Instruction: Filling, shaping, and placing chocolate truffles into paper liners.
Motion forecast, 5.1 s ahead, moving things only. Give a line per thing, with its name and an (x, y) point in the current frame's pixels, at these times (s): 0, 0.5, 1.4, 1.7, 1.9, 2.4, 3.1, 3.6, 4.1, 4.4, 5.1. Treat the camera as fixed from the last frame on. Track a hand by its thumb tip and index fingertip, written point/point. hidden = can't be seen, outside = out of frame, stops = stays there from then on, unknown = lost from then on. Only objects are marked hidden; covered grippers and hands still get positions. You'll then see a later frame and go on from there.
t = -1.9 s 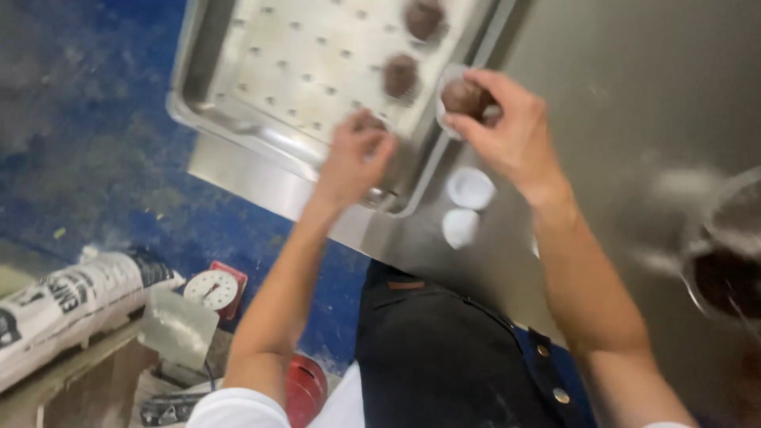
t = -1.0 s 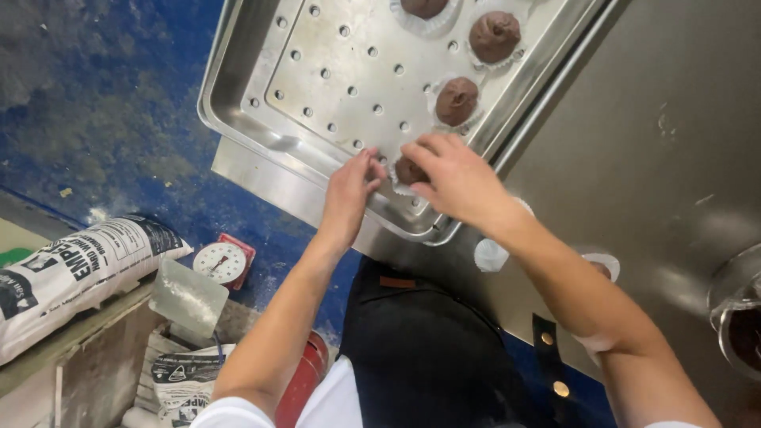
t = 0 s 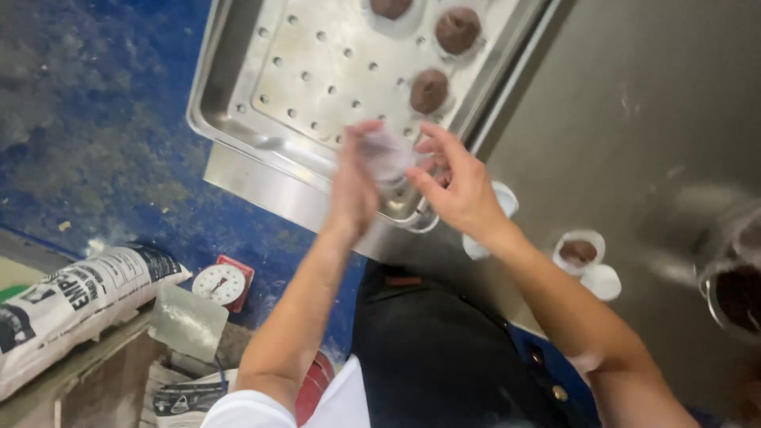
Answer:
chocolate truffle in paper liner: (364, 138) (356, 112) stops
chocolate truffle in paper liner: (578, 252) (578, 252) (498, 127) (375, 72) (412, 71) stops
flattened white paper liner: (388, 158) (553, 135) stops
chocolate dough piece: hidden hidden hidden hidden hidden hidden (692, 413) (740, 414) (688, 375) (663, 347) (620, 264)
left hand: (347, 137)/(378, 130) (576, 229)/(593, 227) outside/(659, 411) (532, 339)/(560, 323) (556, 331)/(583, 319) outside (714, 366)/(719, 365) outside (726, 304)/(739, 289) (725, 292)/(711, 268) (619, 249)/(624, 249)
right hand: (414, 176)/(425, 138) (642, 205)/(657, 192) (482, 144)/(500, 104) (372, 83)/(379, 64) (441, 135)/(455, 93) (667, 322)/(676, 315) (704, 414)/(703, 406) outside outside (692, 358)/(704, 350) (742, 279)/(730, 273)

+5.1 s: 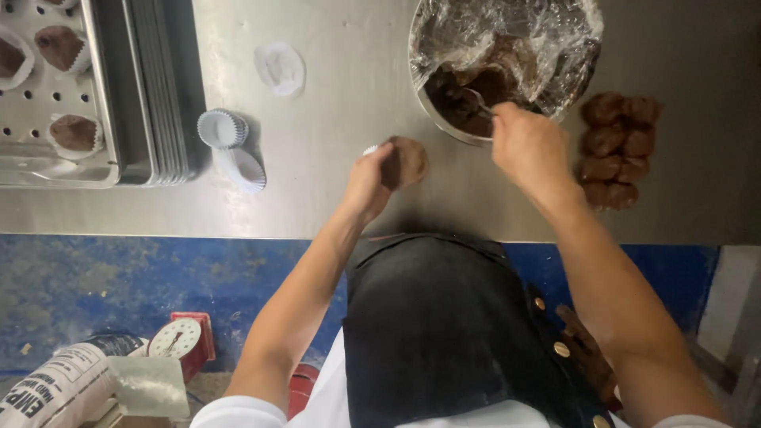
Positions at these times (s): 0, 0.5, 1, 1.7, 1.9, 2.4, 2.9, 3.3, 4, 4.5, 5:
chocolate dough piece: (404, 162) (406, 110) (450, 107) (360, 99) (375, 120) (426, 126) (384, 95) (397, 130) (411, 138) (418, 130) (424, 131)
metal spoon: (479, 105) (451, 90) (473, 100) (482, 102) (460, 101) (468, 124) (480, 118) (490, 112) (472, 125) (485, 126) (480, 132)
left hand: (388, 147)/(406, 145) (403, 105)/(411, 97) (424, 90)/(450, 83) (328, 82)/(353, 73) (350, 102)/(371, 97) (407, 107)/(431, 105) (352, 77)/(383, 69) (376, 108)/(396, 105) (389, 120)/(413, 116) (403, 114)/(423, 105) (399, 113)/(426, 108)
right hand: (502, 121)/(502, 120) (464, 94)/(460, 92) (487, 132)/(479, 109) (502, 122)/(497, 108) (477, 112)/(469, 105) (495, 145)/(489, 131) (505, 174)/(497, 150) (508, 129)/(508, 119) (500, 147)/(494, 135) (506, 150)/(504, 137) (503, 155)/(502, 140)

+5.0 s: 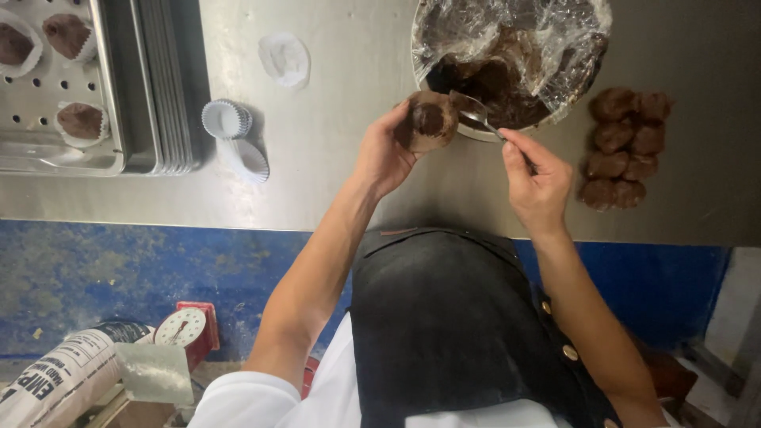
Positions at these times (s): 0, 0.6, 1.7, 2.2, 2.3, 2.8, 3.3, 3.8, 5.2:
chocolate dough piece: (428, 120) (431, 116) (450, 142) (443, 159) (444, 160) (448, 142) (441, 129) (448, 153) (435, 150)
metal spoon: (485, 121) (499, 119) (517, 116) stops
left hand: (403, 101)/(431, 97) (414, 101)/(437, 91) (454, 140)/(467, 123) (445, 109)/(474, 151) (435, 106)/(467, 133) (422, 106)/(462, 126) (421, 124)/(446, 105) (416, 113)/(475, 123) (416, 104)/(461, 145)
right hand: (507, 145)/(507, 130) (511, 130)/(513, 117) (476, 151)/(480, 118) (460, 169)/(463, 155) (458, 172)/(457, 142) (459, 154)/(471, 137) (459, 146)/(459, 127) (463, 165)/(467, 141) (449, 159)/(452, 144)

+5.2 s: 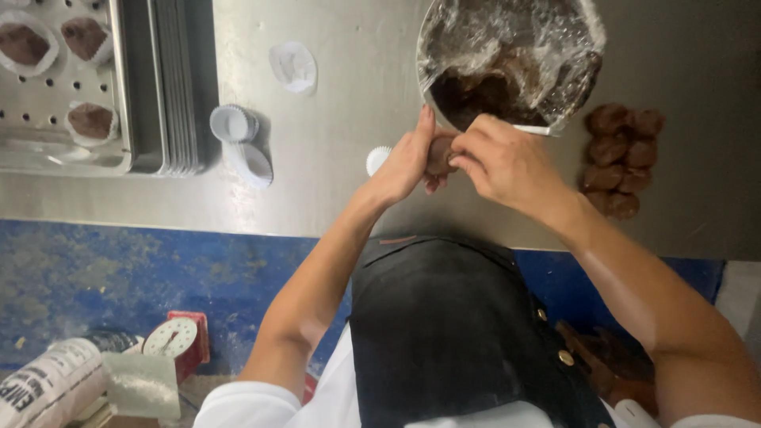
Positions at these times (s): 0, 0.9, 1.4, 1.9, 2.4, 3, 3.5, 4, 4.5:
chocolate dough piece: (441, 155) (383, 166) (389, 161) (411, 148) (467, 163) (458, 174) stops
chocolate dough piece: (646, 122) (646, 122) (646, 122) (646, 122) (646, 122) (646, 122) (703, 92) (615, 126) (450, 191)
white paper liner: (379, 160) (379, 160) (358, 141) (390, 146) (456, 162) (462, 173) stops
white fluted paper liner: hidden hidden (371, 182) (403, 180) (416, 174) (345, 103) (334, 99) stops
left hand: (425, 108)/(466, 150) (310, 160)/(335, 158) (318, 131)/(358, 122) (321, 139)/(360, 135) (433, 196)/(443, 209) (334, 107)/(341, 100) (370, 110)/(408, 112) (412, 83)/(477, 57) (394, 78)/(472, 18)
right hand: (456, 162)/(459, 148) (391, 174)/(377, 162) (389, 174)/(384, 147) (409, 160)/(412, 128) (458, 179)/(467, 146) (577, 173)/(579, 168) (709, 91)/(720, 82) (528, 116)/(523, 34) (432, 134)/(506, 40)

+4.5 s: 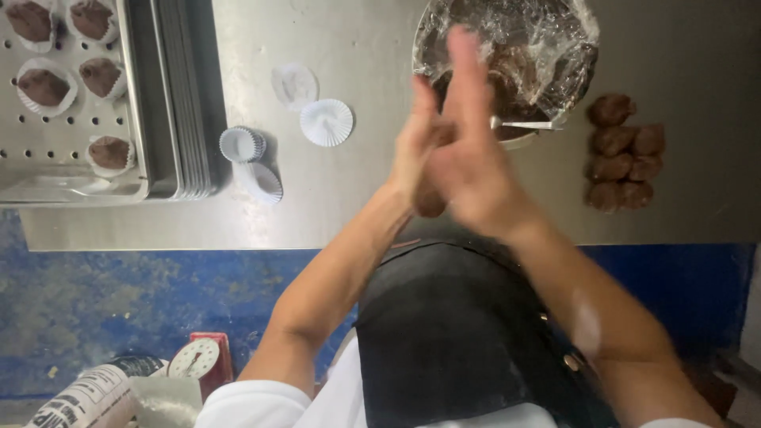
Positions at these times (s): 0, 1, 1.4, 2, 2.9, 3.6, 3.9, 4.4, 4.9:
chocolate dough piece: (430, 196) (418, 169) (412, 162) (413, 141) (460, 107) (437, 118) (451, 122) (458, 141) (458, 166)
metal spoon: (518, 124) (518, 124) (511, 124) (480, 95) (487, 104) (530, 119) (524, 135) stops
left hand: (372, 94)/(444, 32) (395, 151)/(414, 153) (409, 159)/(417, 147) (415, 140)/(418, 126) (426, 90)/(458, 85) (418, 100)/(439, 88) (445, 119)/(455, 97) (461, 133)/(474, 117) (465, 159)/(482, 144)
right hand: (414, 143)/(472, 52) (489, 151)/(482, 129) (533, 128)/(553, 123) (488, 106)/(492, 112) (501, 143)/(494, 116) (538, 131)/(544, 109) (473, 143)/(474, 126) (476, 154)/(484, 137) (482, 173)/(481, 166)

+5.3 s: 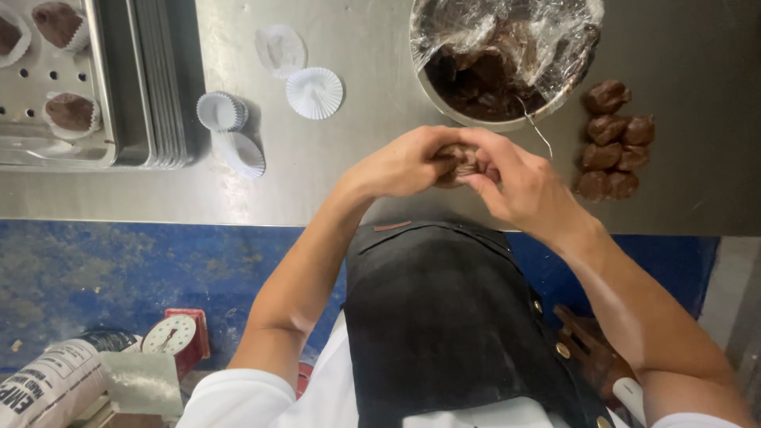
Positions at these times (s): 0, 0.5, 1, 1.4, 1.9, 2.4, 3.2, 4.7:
chocolate dough piece: (459, 163) (462, 141) (463, 148) (452, 145) (455, 154) (446, 149) (419, 155) (377, 128)
left hand: (456, 165)/(482, 149) (432, 121)/(464, 116) (448, 120)/(469, 98) (412, 126)/(459, 113) (431, 101)/(475, 131) (420, 96)/(469, 129) (381, 116)/(436, 136) (293, 104)/(301, 100)
right hand: (465, 178)/(464, 138) (470, 153)/(476, 129) (466, 157)/(476, 136) (468, 152)/(467, 134) (470, 160)/(475, 134) (465, 150)/(469, 139) (430, 159)/(430, 151) (546, 163)/(548, 166)

